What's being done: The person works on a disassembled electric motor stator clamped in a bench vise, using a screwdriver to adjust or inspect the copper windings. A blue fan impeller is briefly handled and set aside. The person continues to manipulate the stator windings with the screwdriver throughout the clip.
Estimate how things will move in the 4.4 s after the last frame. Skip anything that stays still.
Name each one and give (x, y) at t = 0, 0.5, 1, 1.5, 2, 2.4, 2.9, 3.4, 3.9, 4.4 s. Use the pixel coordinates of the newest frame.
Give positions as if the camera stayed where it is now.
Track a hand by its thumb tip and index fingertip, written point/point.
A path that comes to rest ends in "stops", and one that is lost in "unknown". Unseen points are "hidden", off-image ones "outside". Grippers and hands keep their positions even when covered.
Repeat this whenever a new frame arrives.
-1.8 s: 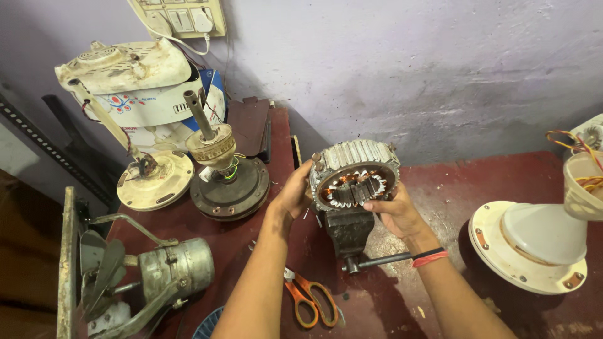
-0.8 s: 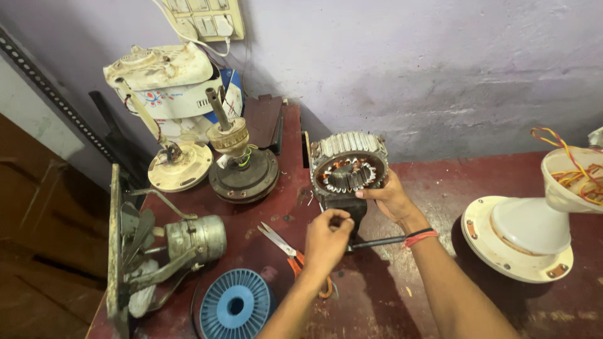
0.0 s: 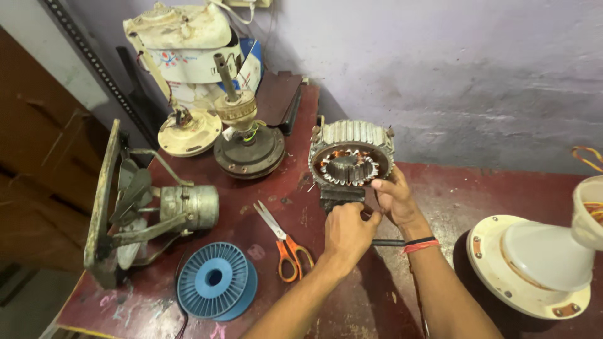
left hand: (380, 212)/(370, 214) (380, 206)/(376, 217) (379, 193)/(372, 192) (381, 223)/(381, 231) (352, 304)/(351, 310) (337, 248)/(332, 239) (377, 213)/(381, 210) (345, 276)/(353, 278) (348, 196)/(349, 187) (344, 193)/(350, 185)
right hand: (375, 182)/(367, 157) (387, 176)/(371, 156) (392, 171)/(371, 161) (374, 182)/(370, 157) (361, 187)/(368, 158) stops

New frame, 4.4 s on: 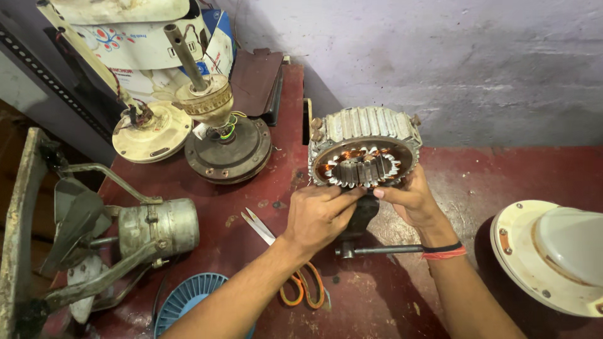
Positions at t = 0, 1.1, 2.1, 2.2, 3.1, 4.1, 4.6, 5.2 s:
left hand: (355, 202)/(363, 191) (351, 200)/(358, 189) (355, 203)/(365, 190) (354, 203)/(364, 190) (354, 206)/(361, 195) (363, 235)/(392, 205) (369, 245)/(394, 215) (348, 215)/(353, 193)
right hand: (377, 192)/(374, 155) (373, 188)/(373, 156) (373, 189)/(373, 158) (376, 190)/(375, 157) (372, 189)/(371, 154) (396, 237)/(416, 213) (417, 269)/(419, 251) (385, 187)/(391, 179)

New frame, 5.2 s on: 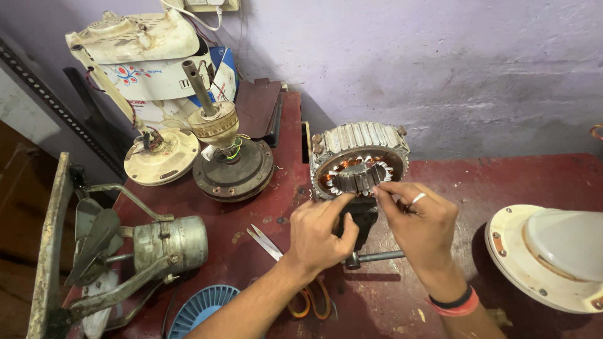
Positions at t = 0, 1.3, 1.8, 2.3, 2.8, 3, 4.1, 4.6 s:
left hand: (348, 217)/(351, 196) (341, 212)/(351, 188) (345, 222)/(358, 186) (301, 198)/(306, 190) (301, 144)/(317, 149) (313, 140)/(335, 144) (317, 141)/(340, 147) (315, 141)/(341, 148)
right hand: (379, 189)/(383, 182) (384, 198)/(389, 190) (375, 195)/(380, 184) (372, 187)/(368, 172) (364, 186)/(364, 171) (363, 186)/(362, 172) (377, 210)/(383, 202) (375, 211)/(379, 202)

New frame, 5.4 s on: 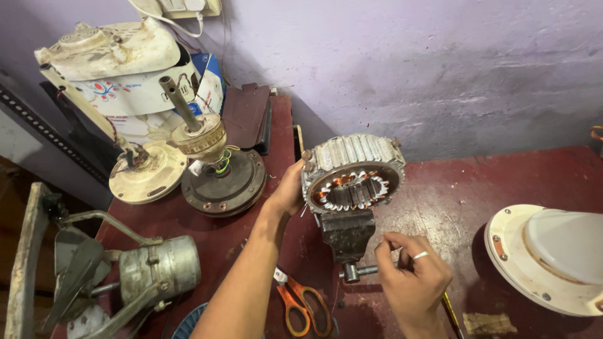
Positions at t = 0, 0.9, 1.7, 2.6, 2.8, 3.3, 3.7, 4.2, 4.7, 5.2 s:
left hand: (309, 153)/(332, 153) (309, 144)/(326, 145) (280, 208)/(278, 199) (368, 242)/(353, 226) (365, 241)/(354, 229) (363, 239)/(358, 233) (364, 240)/(359, 234) (368, 254)/(366, 253) (374, 263)/(371, 262) (374, 270)/(372, 266)
right hand: (386, 241)/(387, 234) (406, 268)/(413, 261) (386, 323)/(391, 323) (395, 325)/(399, 321) (394, 325)/(397, 322) (415, 269)/(418, 262) (376, 203)/(386, 152) (363, 205)/(361, 173) (364, 211)/(361, 172) (362, 213)/(360, 172)

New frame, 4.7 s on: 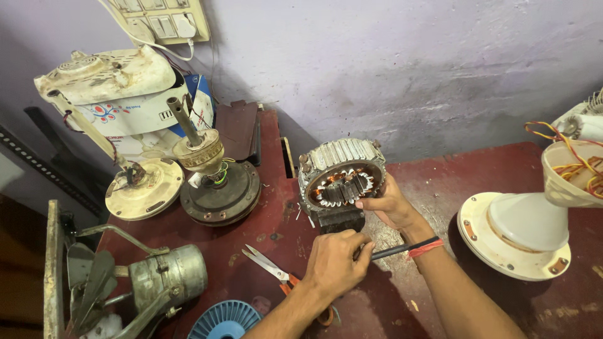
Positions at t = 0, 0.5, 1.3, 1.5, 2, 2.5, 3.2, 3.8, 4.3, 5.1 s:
yellow-handled screwdriver: hidden hidden hidden hidden hidden hidden (429, 275) (433, 264) (415, 259) (408, 266)
left hand: (372, 246)/(369, 246) (373, 252)/(370, 250) (385, 282)/(381, 275) (361, 223)/(357, 220) (350, 221)/(354, 204) (349, 223)/(355, 206) (350, 224)/(352, 207) (355, 229)/(360, 205) stops
right hand: (358, 204)/(352, 171) (357, 207)/(351, 172) (358, 205)/(353, 171) (358, 205)/(354, 171) (360, 201)/(355, 173) (364, 201)/(358, 170) (430, 284)/(434, 273) (402, 236)/(407, 230) (388, 238)/(391, 230) (384, 242)/(387, 238)

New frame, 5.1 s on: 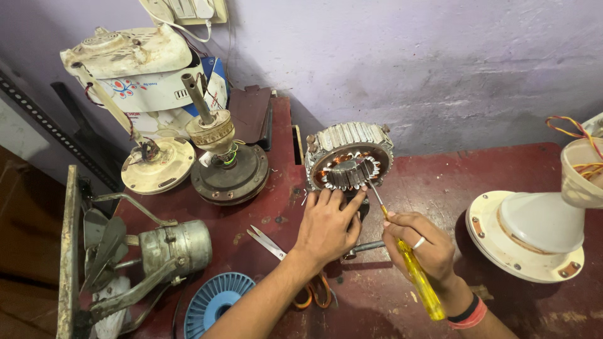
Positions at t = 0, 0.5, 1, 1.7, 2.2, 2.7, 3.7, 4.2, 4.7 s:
yellow-handled screwdriver: (405, 250) (403, 247) (402, 242) (390, 234) (388, 233) (403, 255) (385, 250) (371, 250) (368, 242)
left hand: (356, 216)/(363, 190) (357, 216)/(364, 189) (357, 216)/(364, 189) (356, 216)/(364, 186) (356, 215)/(364, 187) (355, 218)/(362, 192) (339, 193)/(314, 153) (334, 197)/(333, 162) (334, 196)/(332, 164)
right hand: (384, 227)/(387, 224) (381, 224)/(385, 221) (380, 217)/(384, 215) (372, 209)/(376, 206) (372, 208)/(380, 211) (381, 227)/(386, 226) (365, 226)/(370, 223) (356, 223)/(360, 222) (353, 214)/(356, 216)

